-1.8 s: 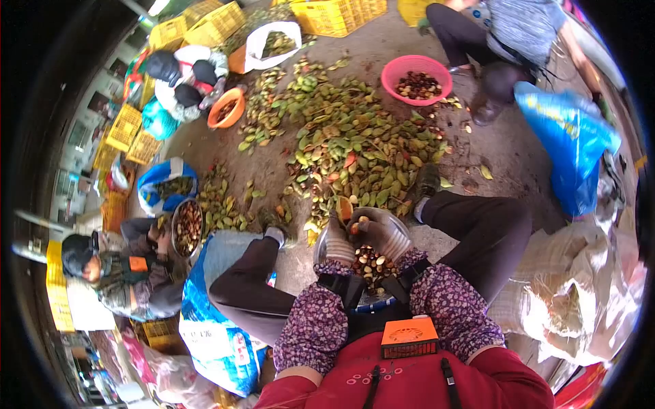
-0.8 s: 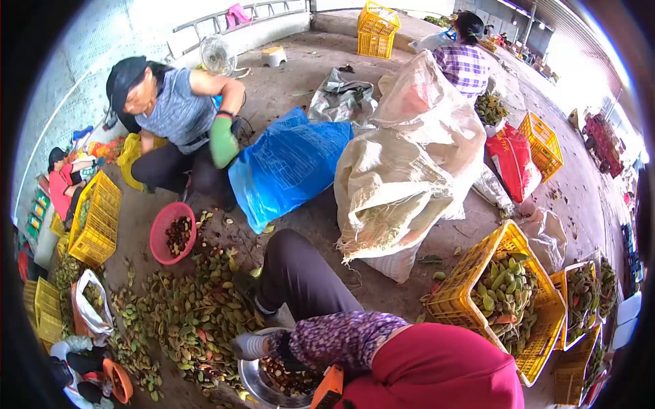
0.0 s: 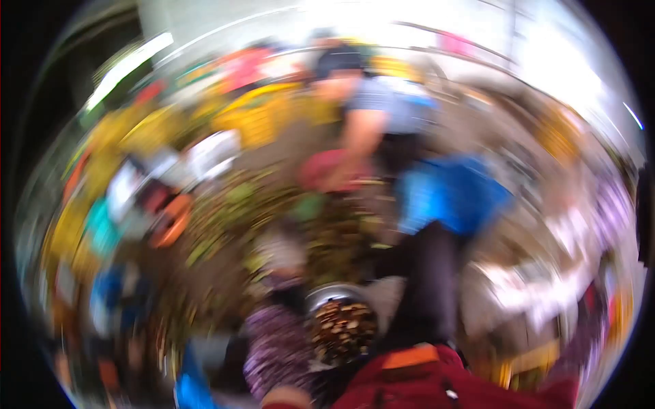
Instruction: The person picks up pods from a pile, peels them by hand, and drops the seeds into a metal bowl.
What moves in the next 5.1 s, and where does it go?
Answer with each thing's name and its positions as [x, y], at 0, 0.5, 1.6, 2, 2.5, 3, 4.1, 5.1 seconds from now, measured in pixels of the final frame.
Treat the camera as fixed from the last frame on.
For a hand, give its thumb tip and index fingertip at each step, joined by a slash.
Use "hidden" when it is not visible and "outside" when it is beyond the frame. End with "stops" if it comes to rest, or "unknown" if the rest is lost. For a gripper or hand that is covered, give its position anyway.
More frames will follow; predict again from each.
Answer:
left hand: [299, 236]/[303, 237] [301, 292]/[300, 292] [306, 324]/[299, 328] [254, 312]/[250, 315] [267, 296]/[254, 296] [280, 276]/[272, 273] [259, 258]/[246, 248] [282, 271]/[283, 271]
right hand: [579, 198]/[577, 201] [493, 130]/[498, 124] [328, 98]/[317, 68] [297, 279]/[296, 278] [378, 197]/[373, 194] [353, 221]/[351, 220] [311, 265]/[309, 269] [303, 273]/[303, 264]

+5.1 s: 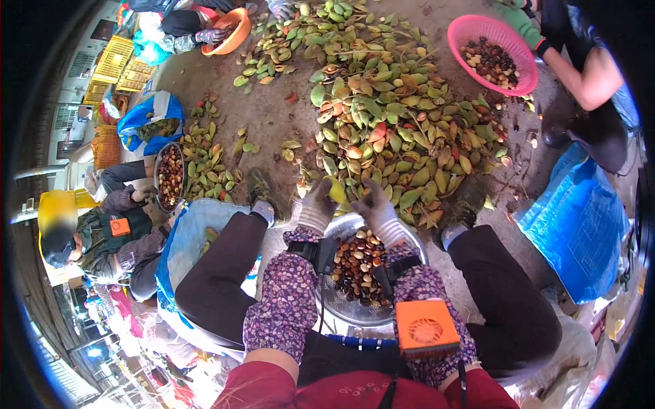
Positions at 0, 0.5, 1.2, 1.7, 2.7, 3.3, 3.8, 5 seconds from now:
yellow-green pod: [336, 190] [330, 236] [346, 264] [356, 253] [321, 243] hidden hidden hidden
olive-green pod: hidden hidden hidden hidden [338, 208] [339, 248] [350, 247] hidden
left hand: [325, 181]/[330, 175] [319, 243]/[331, 238] [333, 263]/[331, 260] [358, 260]/[352, 249] [322, 211]/[340, 211] [330, 244]/[341, 242] [350, 247]/[344, 246] [300, 190]/[293, 192]
right hand: [353, 203]/[365, 181] [334, 235]/[336, 226] [343, 268]/[352, 252] [364, 239]/[358, 233] [370, 225]/[370, 216] [347, 258]/[354, 237] [357, 265]/[360, 245] [368, 244]/[366, 237]

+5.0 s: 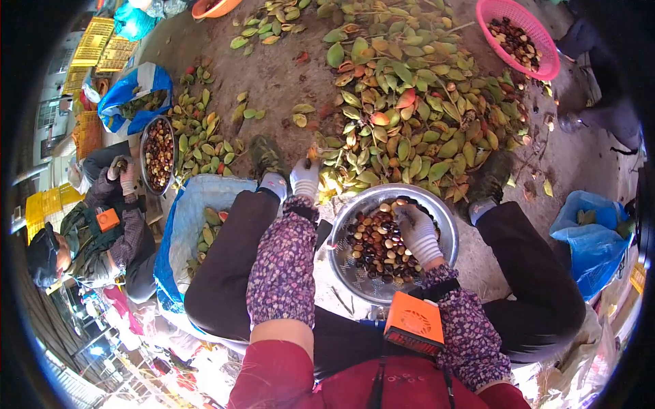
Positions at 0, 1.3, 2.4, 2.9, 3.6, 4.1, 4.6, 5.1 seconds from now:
orange-tan pod: [312, 155] [400, 243] [190, 201] hidden hidden hidden hidden hidden
large green pod: hidden hidden hidden hidden hidden [453, 182] [434, 219] [423, 222]
left hand: [318, 159]/[308, 161] [392, 246]/[386, 238] [188, 219]/[196, 210] [117, 347]/[131, 330] [449, 180]/[445, 160] [452, 189]/[458, 168] [415, 191]/[429, 180] [411, 218]/[427, 192]
right hand: [404, 219]/[400, 212] [414, 269]/[410, 248] [472, 264]/[462, 259] [449, 211]/[451, 203] [448, 232]/[451, 230] [468, 191]/[461, 190] [435, 233]/[442, 213] [434, 214]/[429, 209]

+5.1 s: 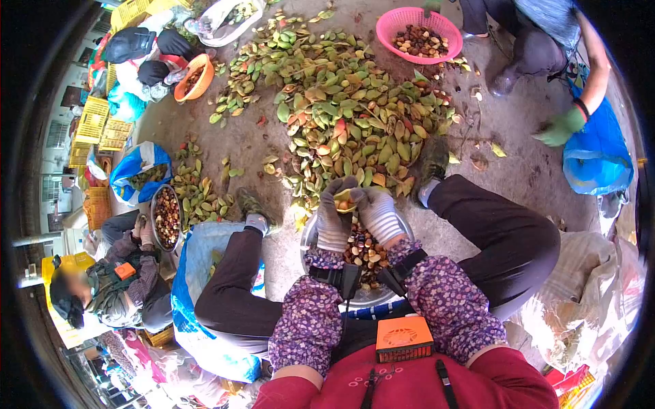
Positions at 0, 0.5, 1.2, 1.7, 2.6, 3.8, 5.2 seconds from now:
large green pod: [344, 201] [343, 206] hidden hidden [338, 227] hidden hidden
yellow-orange pod with stem: hidden hidden hidden hidden [362, 190] [332, 223] [341, 222]
left hand: [320, 194]/[341, 180] [325, 195]/[337, 185] [366, 196]/[370, 193] [397, 180]/[397, 157] [334, 204]/[339, 193] [335, 243]/[326, 218] [320, 230]/[310, 220]
right hand: [351, 193]/[355, 195] [341, 209]/[347, 202] [366, 214]/[367, 207] [367, 227]/[367, 222] [368, 179]/[368, 183] [343, 226]/[347, 219] [340, 224]/[331, 218]

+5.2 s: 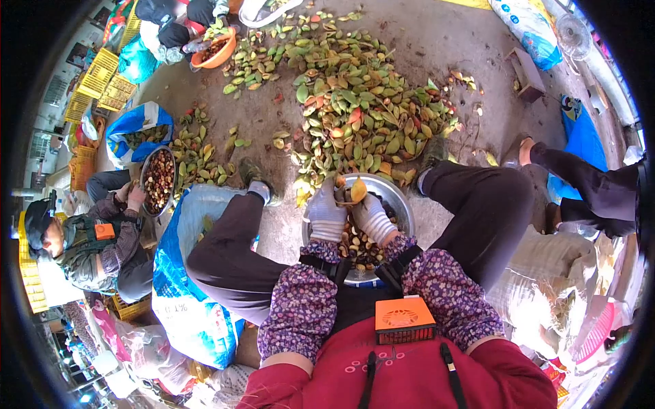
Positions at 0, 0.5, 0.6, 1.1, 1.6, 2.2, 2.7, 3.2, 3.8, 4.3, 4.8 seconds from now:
yellow-orange pod with stem: [358, 190] [350, 192] [335, 193] [334, 189] hidden hidden hidden hidden hidden hidden [310, 196]
left hand: [343, 190]/[334, 179] [338, 183]/[334, 177] [331, 183]/[330, 179] [326, 184]/[327, 182] [353, 189]/[348, 180] [341, 191]/[343, 187] [336, 190]/[341, 187] [343, 193]/[343, 194] [354, 197]/[347, 207] [346, 225]/[337, 230] [320, 198]/[320, 205]
right hand: [353, 195]/[345, 189] [354, 201]/[348, 193] [343, 210]/[339, 199] [352, 201]/[350, 199] [357, 175]/[356, 179] [348, 184]/[350, 181] [342, 189]/[350, 184] [350, 202]/[355, 191] [351, 210]/[351, 196] [374, 197]/[380, 197] [365, 189]/[368, 191]

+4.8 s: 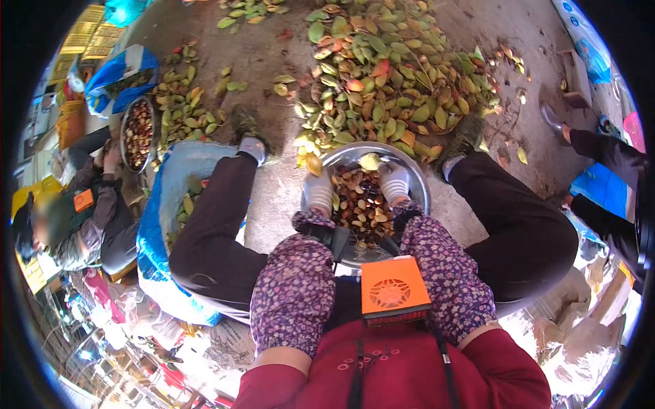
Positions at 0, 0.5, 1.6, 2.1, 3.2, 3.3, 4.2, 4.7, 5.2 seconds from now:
yellow-orange pod with stem: [313, 164] [63, 253] hidden hidden hidden hidden hidden hidden hidden
pale green pod with orange lining: [370, 161] [375, 158] [202, 174] [367, 178] hidden hidden hidden hidden hidden
left hand: [326, 168]/[325, 175] [73, 229]/[82, 220] [195, 186]/[194, 157] [366, 177]/[370, 157] [67, 229]/[84, 186] unknown
right hand: [381, 163]/[384, 164] [389, 159]/[385, 157] [435, 182]/[412, 176] [391, 256]/[404, 218] [463, 158]/[456, 155] [436, 160]/[432, 158] [418, 162]/[416, 160] [458, 139]/[445, 141] [437, 145]/[429, 153]

